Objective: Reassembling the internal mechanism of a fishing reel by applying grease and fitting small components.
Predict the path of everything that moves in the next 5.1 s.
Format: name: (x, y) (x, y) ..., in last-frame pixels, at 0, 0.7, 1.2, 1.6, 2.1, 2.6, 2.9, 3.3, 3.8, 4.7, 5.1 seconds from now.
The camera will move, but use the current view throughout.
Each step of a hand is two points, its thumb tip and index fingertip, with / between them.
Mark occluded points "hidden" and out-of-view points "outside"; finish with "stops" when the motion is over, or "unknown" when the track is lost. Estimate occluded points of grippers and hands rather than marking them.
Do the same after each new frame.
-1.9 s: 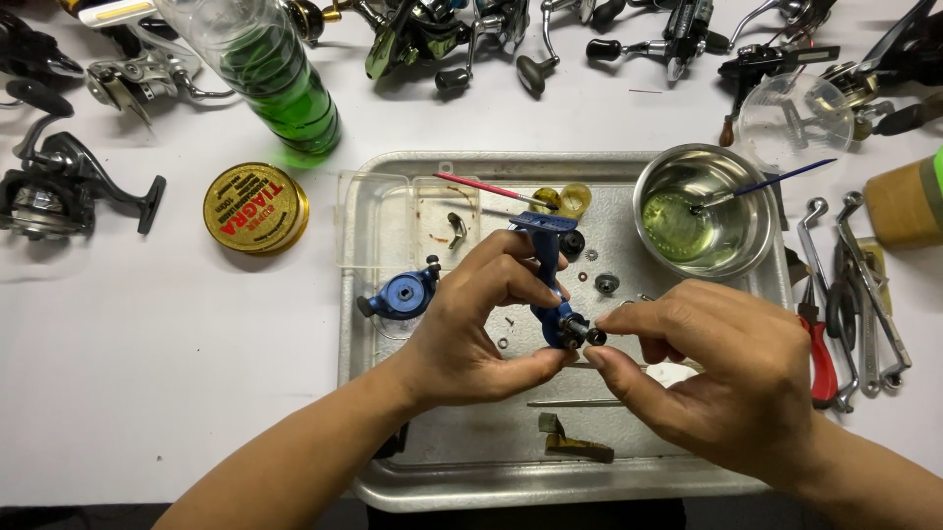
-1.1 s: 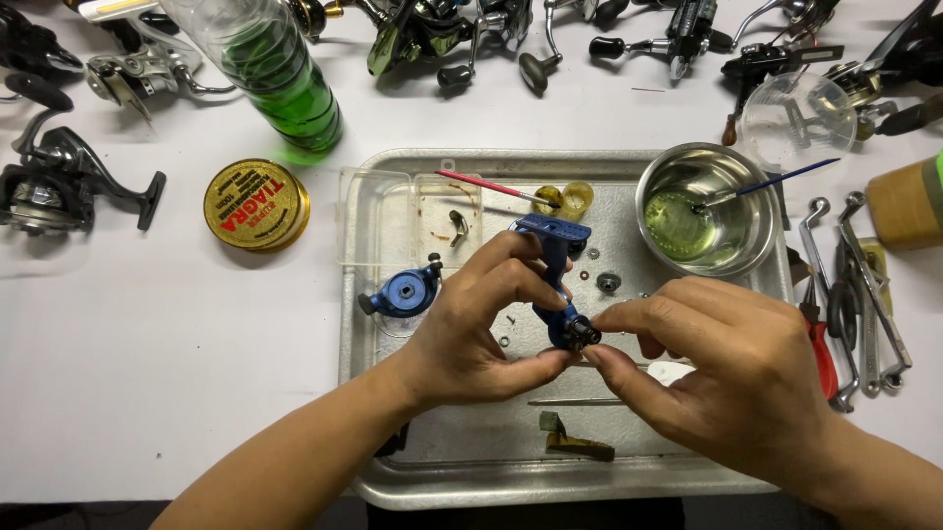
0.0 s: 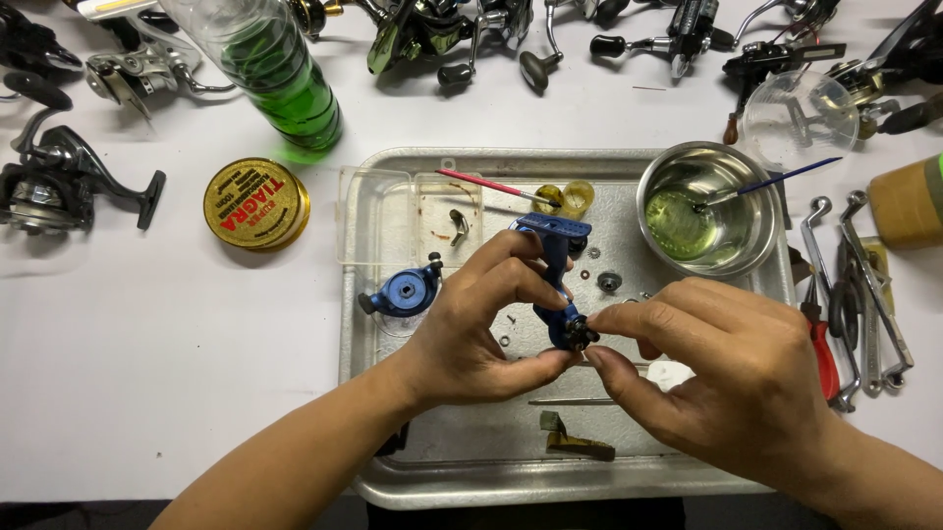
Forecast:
blue fishing reel body: (558, 306) (557, 306) (556, 304) (556, 304) (562, 311) (562, 292) (568, 300) (565, 302) (555, 291) (574, 311) (582, 314)
crumpled white tissue: (669, 374) (669, 374) (669, 374) (669, 374) (669, 374) (669, 374) (719, 428) (720, 423) (680, 440) (662, 453) (662, 453)
left hand: (577, 348)/(558, 304) (573, 351)/(559, 302) (566, 350)/(560, 303) (568, 352)/(562, 304) (572, 359)/(564, 305) (547, 344)/(554, 290) (551, 349)/(558, 294) (533, 341)/(556, 289) (508, 310)/(555, 271) (559, 354)/(575, 309) (575, 367)/(581, 315)
right hand: (591, 340)/(601, 328) (579, 349)/(588, 317) (558, 350)/(561, 332) (558, 354)/(563, 325) (579, 362)/(582, 305) (689, 391)/(693, 349) (730, 465)/(723, 401) (743, 445)/(742, 423) (709, 460)/(725, 428) (618, 348)/(639, 333) (612, 359)/(631, 336)

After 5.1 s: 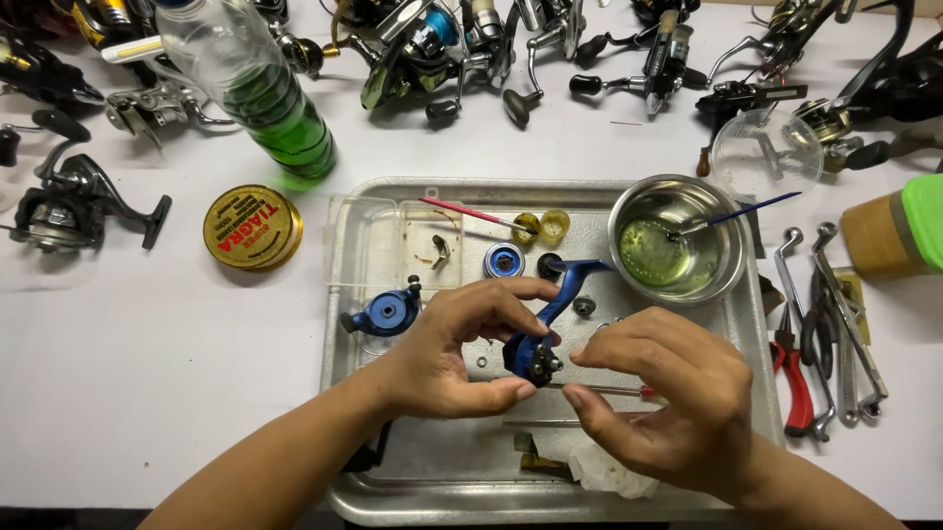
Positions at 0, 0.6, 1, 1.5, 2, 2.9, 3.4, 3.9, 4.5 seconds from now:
blue fishing reel body: (539, 336) (542, 350) stops
left hand: (531, 387)/(539, 337) (538, 400)/(542, 344) (538, 400)/(542, 348) (540, 400)/(545, 354) (542, 402)/(546, 362) (542, 402)/(547, 365) (541, 402)/(544, 368) (539, 401)/(539, 363) (538, 396)/(542, 354)
right hand: (564, 379)/(582, 358) (553, 378)/(566, 359) (556, 379)/(568, 360) (555, 378)/(566, 363) (558, 379)/(569, 368) (559, 380)/(570, 369) (556, 378)/(569, 371) (558, 375)/(564, 366) (563, 378)/(569, 357)

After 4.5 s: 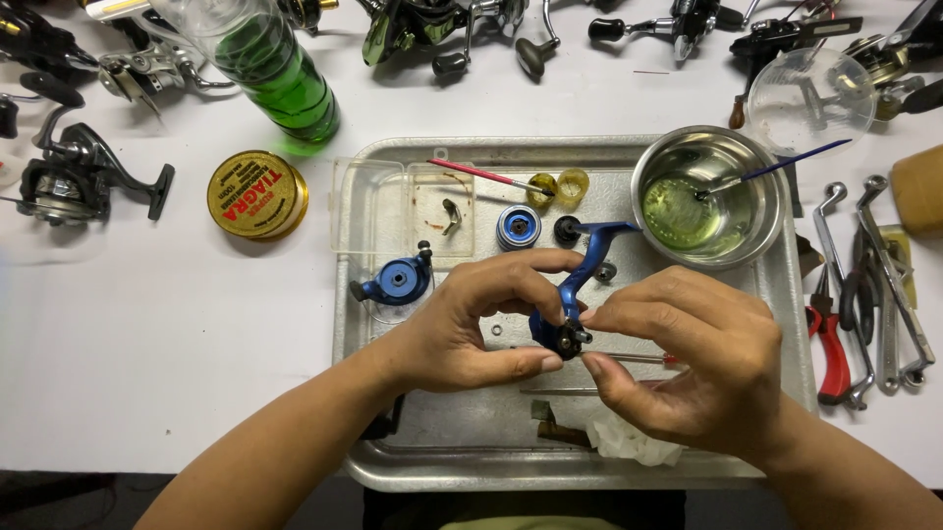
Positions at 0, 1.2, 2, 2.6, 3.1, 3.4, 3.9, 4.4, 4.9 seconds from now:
blue fishing reel body: (561, 317) (545, 279) (535, 265) (513, 241) (530, 271) (531, 282) (530, 288) (539, 301) (538, 298)
crumpled white tissue: (631, 439) (643, 429) (674, 422) (666, 454) (638, 448) stops
left hand: (556, 363)/(560, 319) (523, 314)/(524, 271) (507, 287)/(514, 252) (500, 279)/(490, 224) (538, 326)/(505, 203) (548, 333)/(504, 170) (561, 336)/(496, 221) (562, 334)/(498, 252) (561, 334)/(496, 242)
right hand: (583, 344)/(590, 322) (704, 452)/(665, 420) (724, 441)/(711, 438) (693, 443)/(677, 424) (674, 409)/(673, 369) (562, 352)/(568, 289) (546, 325)/(566, 296) (551, 326)/(579, 312) (549, 326)/(573, 300)

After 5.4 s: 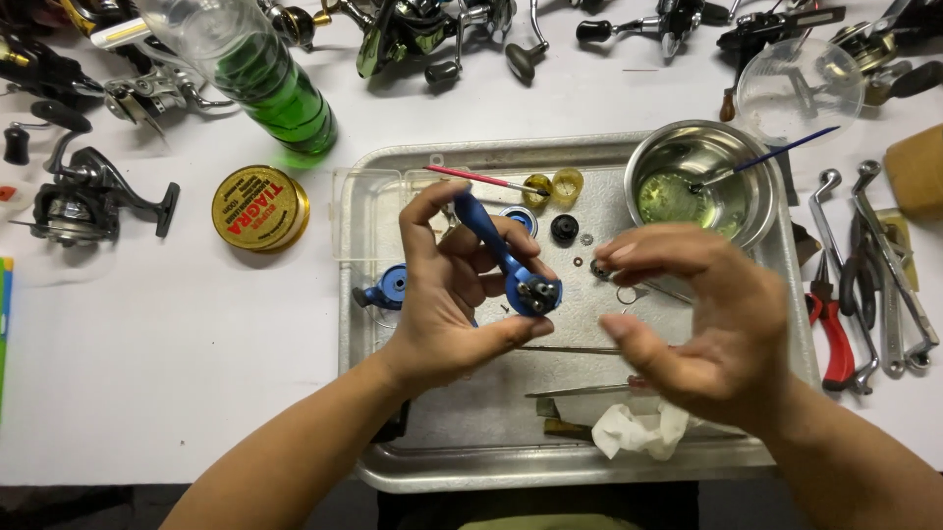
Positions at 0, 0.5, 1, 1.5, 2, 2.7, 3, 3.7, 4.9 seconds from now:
blue fishing reel body: (519, 277) (489, 244) (481, 238) (488, 245) (493, 247) (525, 286) (533, 294) (556, 342) (441, 225)
red-handled grease brush: (483, 178) (483, 178) (483, 178) (483, 178) (483, 178) (483, 178) (483, 178) (483, 178) (454, 176)
left hand: (546, 327)/(471, 197) (512, 290)/(441, 158) (505, 283)/(423, 153) (513, 287)/(435, 160) (519, 295)/(441, 166) (520, 337)/(521, 186) (510, 337)/(549, 203) (502, 344)/(594, 282) (406, 266)/(439, 202)
right hand: (612, 314)/(624, 267) (816, 206)/(765, 239) (753, 213)/(715, 225) (735, 209)/(712, 216) (702, 212)/(704, 207) (640, 261)/(654, 249) (642, 259)/(659, 236) (637, 294)/(645, 226) (483, 178)/(494, 171)

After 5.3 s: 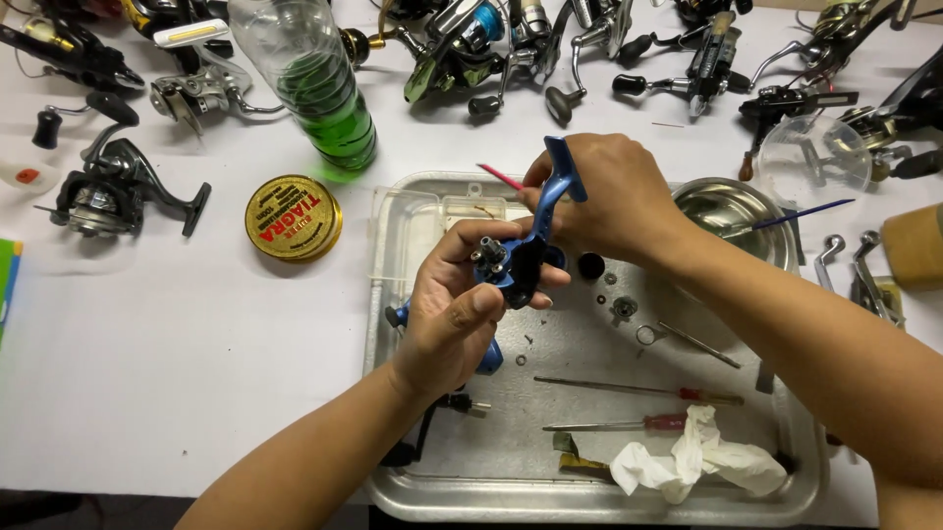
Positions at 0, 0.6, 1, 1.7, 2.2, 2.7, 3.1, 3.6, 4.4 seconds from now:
blue fishing reel body: (522, 256) (530, 255) (539, 259) (583, 293) (590, 313) (592, 317) (592, 318) (593, 322) (481, 228)
red-handled grease brush: (510, 181) (645, 187) (623, 205) (819, 279) (731, 290) (744, 340) (723, 348) (713, 371) (722, 138)
left hand: (495, 294)/(520, 237) (519, 294)/(526, 236) (534, 295)/(539, 241) (576, 327)/(588, 285) (582, 350)/(596, 302) (589, 360)/(597, 309) (592, 363)/(597, 310) (591, 366)/(599, 313) (464, 269)/(467, 216)
right hand: (519, 194)/(536, 193) (627, 197)/(640, 190) (612, 213)/(620, 204) (792, 293)/(835, 264) (696, 303)/(733, 278) (710, 340)/(743, 323) (695, 349)/(726, 338) (692, 364)/(713, 354) (691, 163)/(719, 132)

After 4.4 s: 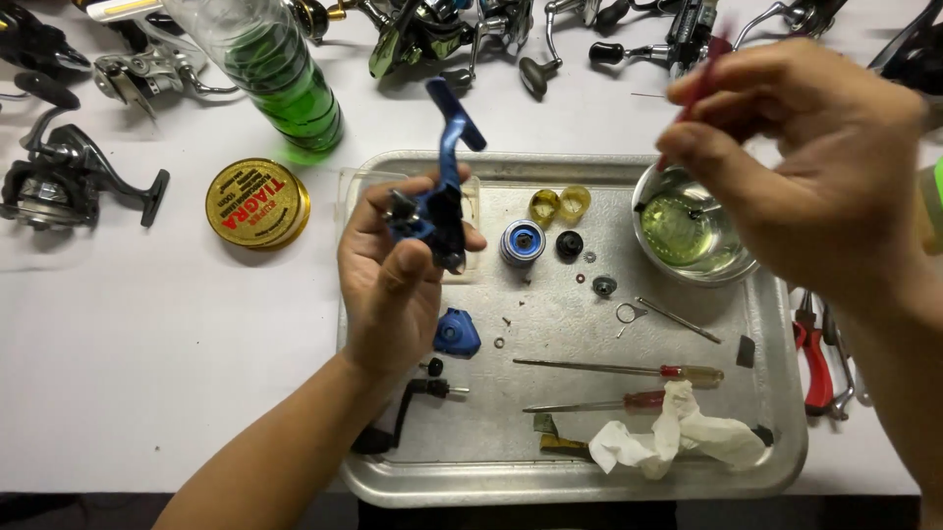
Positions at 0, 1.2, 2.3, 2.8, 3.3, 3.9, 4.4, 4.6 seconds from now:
blue fishing reel body: (439, 211) (430, 217) (532, 298) (530, 305) (514, 294) (507, 292) (495, 284) (483, 268)
red-handled grease brush: (690, 106) (503, 197) stops
left hand: (419, 255)/(426, 199) (393, 244)/(421, 193) (505, 319)/(530, 273) (482, 319)/(534, 279) (464, 305)/(515, 268) (457, 299)/(506, 268) (444, 288)/(500, 260) (429, 271)/(485, 246)
right hand: (661, 134)/(688, 100) (543, 161)/(540, 150) (731, 242)/(744, 239) (723, 239)/(736, 233) (708, 247)/(717, 242) (701, 254)/(709, 247) (698, 251)/(708, 246) (696, 248)/(707, 246)

